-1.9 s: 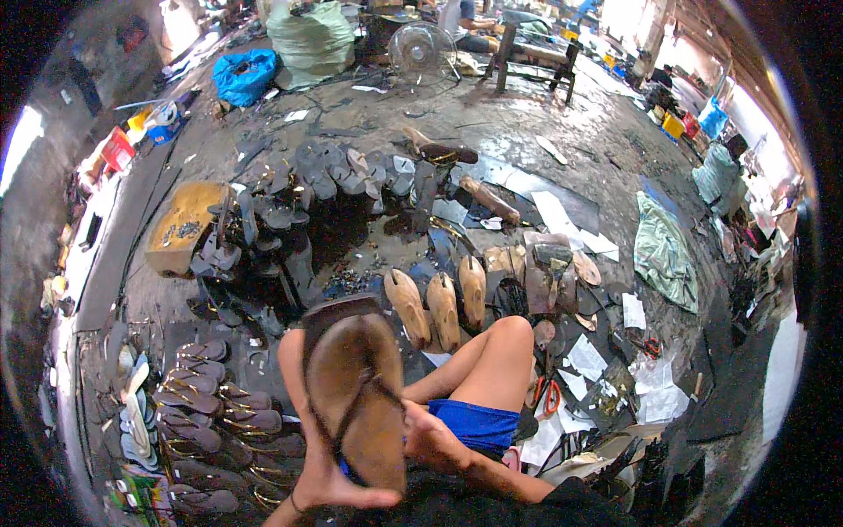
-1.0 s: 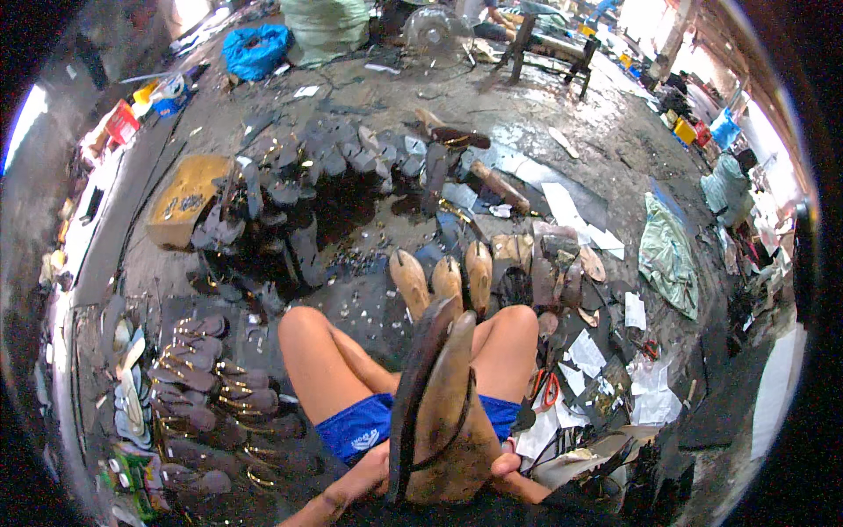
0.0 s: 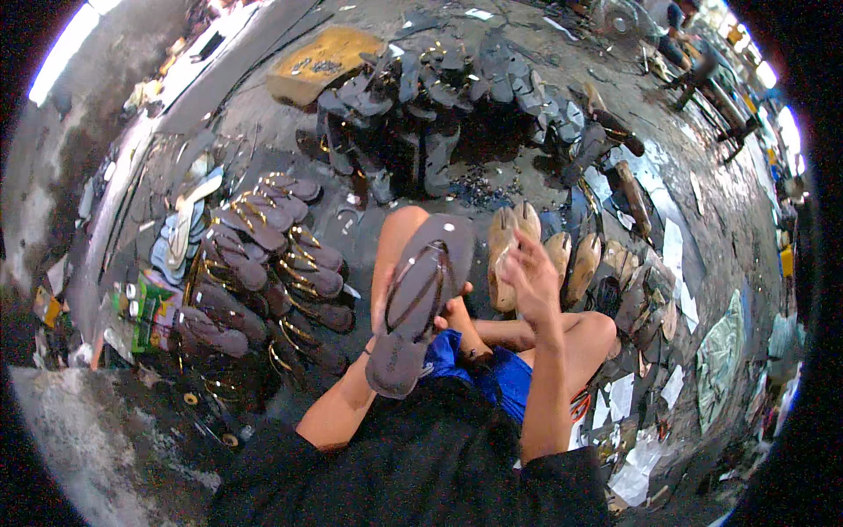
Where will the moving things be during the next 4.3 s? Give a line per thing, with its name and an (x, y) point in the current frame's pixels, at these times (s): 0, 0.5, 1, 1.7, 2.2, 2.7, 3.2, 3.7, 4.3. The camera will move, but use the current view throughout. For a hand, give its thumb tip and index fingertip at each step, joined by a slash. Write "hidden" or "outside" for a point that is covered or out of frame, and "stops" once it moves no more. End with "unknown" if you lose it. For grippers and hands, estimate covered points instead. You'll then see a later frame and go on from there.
brown flip-flop with dark straps: (419, 303) (251, 270) (253, 286) stops
brown flip-flop with dark straps: hidden hidden hidden (404, 55) (441, 282) (476, 400) (466, 400) (459, 331) (435, 312)
wooden shoe last: (584, 267) (584, 267) (584, 267) (584, 267) (584, 267) (584, 267) (584, 267) (578, 263) (462, 326)
left hand: (390, 265)/(446, 263) (280, 289)/(278, 285) (325, 329)/(300, 311) (382, 319)/(372, 299) (445, 275)/(436, 242) (469, 407)/(480, 371) (451, 409)/(459, 387) (471, 329)/(482, 317) (409, 287)/(465, 290)
right hand: (502, 268)/(513, 241) (435, 247)/(442, 218) (380, 127)/(388, 108) (411, 86)/(409, 79) (482, 351)/(495, 324) (490, 422)/(494, 380) (474, 425)/(476, 392) (577, 267)/(582, 267) (457, 370)/(490, 333)

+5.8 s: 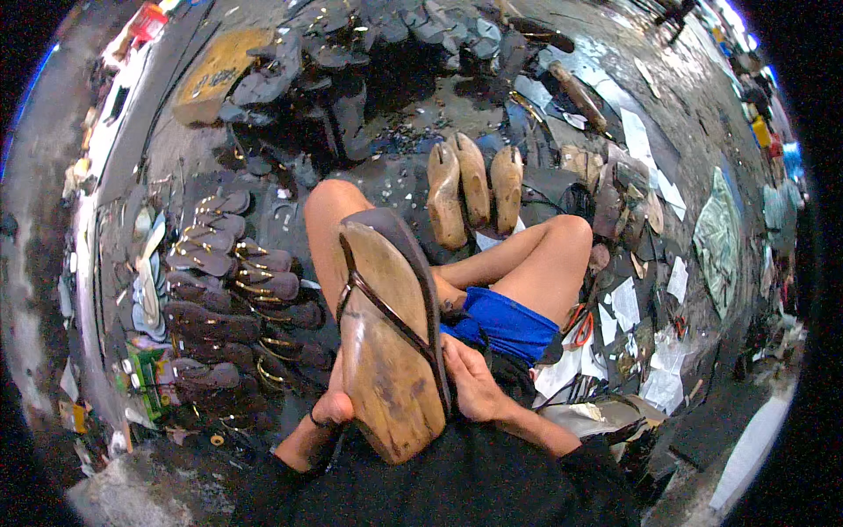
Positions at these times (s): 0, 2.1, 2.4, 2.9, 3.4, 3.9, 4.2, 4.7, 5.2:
brown flip-flop with dark straps: (398, 316) (453, 297) (449, 298) (442, 298) (415, 276) (264, 238) (202, 339) (210, 363) (210, 363)
wooden shoe last: (390, 343) hidden hidden hidden (457, 296) (546, 175) (553, 167) (528, 171) (496, 179)
left hand: (334, 398)/(379, 319) (425, 351)/(413, 298) (415, 324)/(408, 304) (331, 254)/(328, 260) (398, 336)/(379, 270) (198, 246)/(231, 208) (160, 355)/(169, 329) (273, 180)/(279, 176) (285, 92)/(284, 95)
right hand: (439, 342)/(425, 360) (426, 344)/(460, 285) (421, 348)/(448, 290) (416, 348)/(457, 281) (441, 333)/(458, 272) (542, 187)/(555, 183) (536, 175)/(551, 169) (499, 203)/(520, 174) (472, 209)/(496, 180)

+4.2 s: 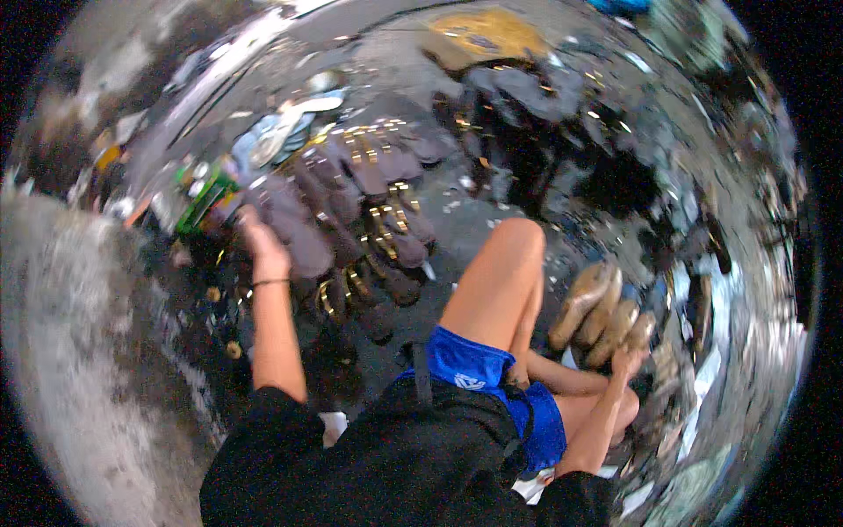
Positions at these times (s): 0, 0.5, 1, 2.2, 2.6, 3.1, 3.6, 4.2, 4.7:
brown flip-flop with dark straps: (290, 227) (277, 251) stops
brown flip-flop with dark straps: hidden (523, 94) (531, 93) (505, 435) (502, 345) (525, 310) (512, 326) (502, 325) (573, 311)
wooden shoe last: (601, 306) (601, 306) (601, 306) (601, 306) (579, 272) (568, 355) (518, 363) (529, 335) (569, 313)
wooden shoe last: (637, 340) (626, 329) (610, 319) stops
left hand: (242, 204)/(268, 191) (476, 174)/(479, 174) (534, 119)/(530, 119) (460, 445)/(493, 431) (488, 346)/(495, 311) (522, 288)/(532, 295) (483, 294)/(525, 312) (482, 297)/(521, 317) (544, 322)/(541, 296)
right hand: (623, 335)/(634, 339) (588, 334)/(616, 327) (574, 325)/(603, 318) (487, 468)/(504, 439) (555, 278)/(581, 275) (586, 407)/(560, 382) (500, 407)/(540, 388) (506, 370)/(546, 356) (535, 360)/(583, 347)

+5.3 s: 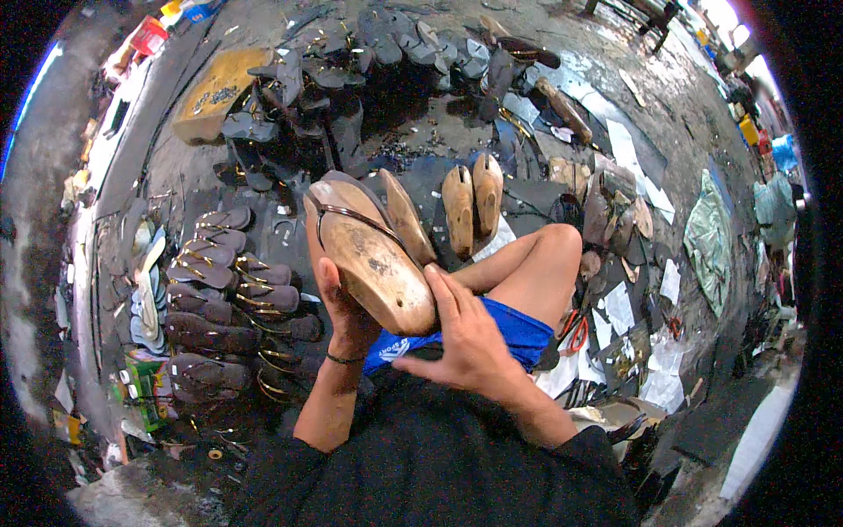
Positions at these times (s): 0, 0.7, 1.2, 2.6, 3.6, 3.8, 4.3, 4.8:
brown flip-flop with dark straps: (358, 240) (386, 327) (335, 249) (492, 293) (269, 280) (191, 379) (223, 417) (223, 417)
brown flip-flop with gold straps: hidden hidden hidden hidden hidden hidden (284, 80) (307, 114)
wooden shoe last: (371, 260) (363, 347) (353, 265) (523, 317) (392, 300) (433, 206) hidden hidden
left hand: (313, 262)/(369, 233) (310, 372)/(370, 328) (375, 323)/(301, 267) (428, 374)/(436, 330) (231, 303)/(255, 270) (164, 397)/(170, 370) (214, 434)/(218, 434) (241, 315)/(228, 303)
right hand: (411, 352)/(436, 264) (433, 374)/(422, 398) (403, 383)/(414, 279) (503, 373)/(483, 311) (433, 326)/(428, 273) (444, 232)/(453, 202) (313, 140)/(312, 123) (366, 126)/(372, 114)

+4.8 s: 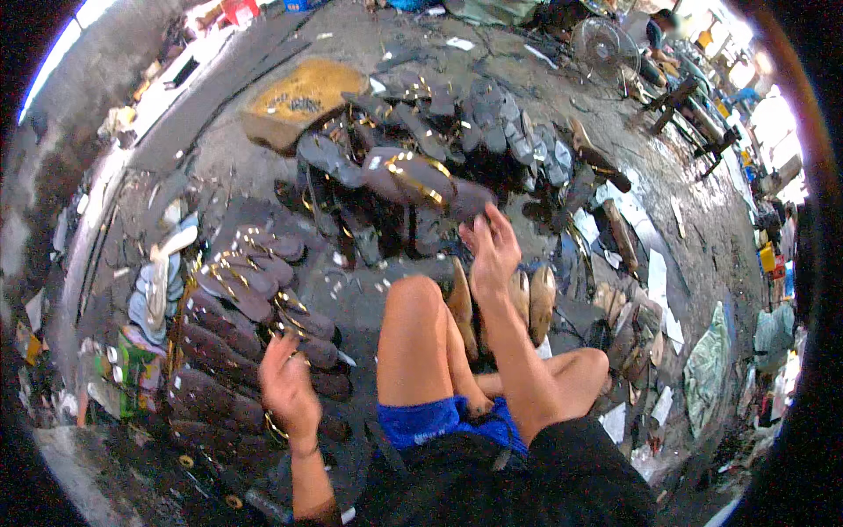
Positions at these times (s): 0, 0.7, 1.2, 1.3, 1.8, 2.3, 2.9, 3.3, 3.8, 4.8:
brown flip-flop with gold straps: (424, 184) (478, 465) (465, 413) (469, 412) (461, 357) (454, 376) (486, 373) (516, 436) (515, 431) (544, 453)
wooden shoe last: (519, 300) (519, 300) (519, 300) (515, 305) (496, 438) (471, 386) (477, 356) (467, 437) (456, 443) (530, 469)
left hand: (288, 365)/(273, 344) (444, 479)/(457, 462) (453, 414)/(452, 390) (455, 420)/(461, 396) (446, 354)/(458, 347) (438, 367)/(464, 356) (485, 355)/(488, 347) (452, 509)/(470, 414) outside/(465, 436) (475, 486)/(455, 507)
right hand: (475, 221)/(481, 207) (500, 477)/(482, 455) (511, 333)/(531, 322) (505, 332)/(523, 324) (524, 461)/(522, 435) (472, 422)/(502, 393) (463, 432)/(508, 385) (496, 453)/(474, 451) (461, 484)/(452, 471) (575, 494)/(525, 446)

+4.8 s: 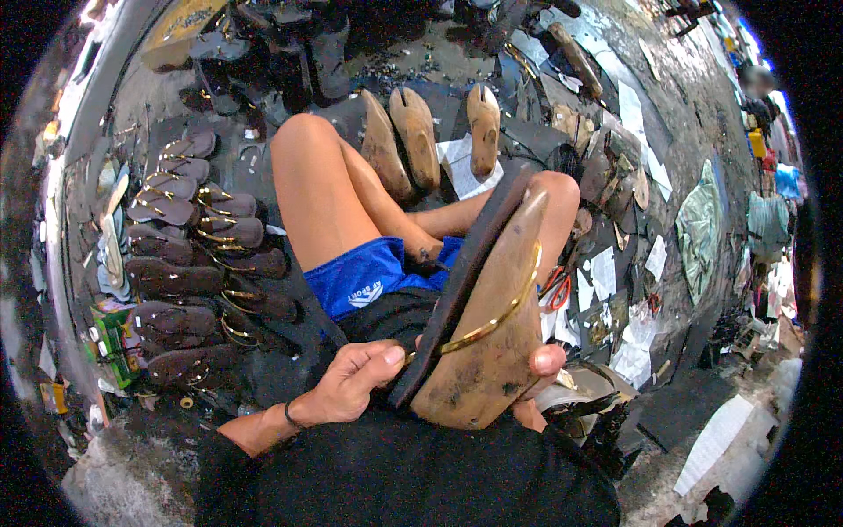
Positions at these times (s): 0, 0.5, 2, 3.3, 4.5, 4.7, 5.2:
brown flip-flop with gold straps: (461, 290) (456, 218) (354, 225) (150, 355) (163, 337) stops
brown flip-flop with gold straps: hidden hidden hidden hidden (395, 291) (388, 332) (377, 346)
wooden shoe last: (490, 323) hidden (403, 227) (452, 134) stops
left hand: (400, 352)/(386, 384) (402, 289)/(399, 240) (343, 213)/(376, 188) (137, 359)/(134, 355) (376, 307)/(390, 248) (372, 336)/(388, 321) (364, 369)/(371, 349)
right hand: (546, 359)/(466, 289) (436, 291)/(442, 228) (396, 293)/(446, 225) (443, 87)/(458, 73) (435, 309)/(439, 251) (427, 357)/(406, 309) (405, 382)/(393, 354)

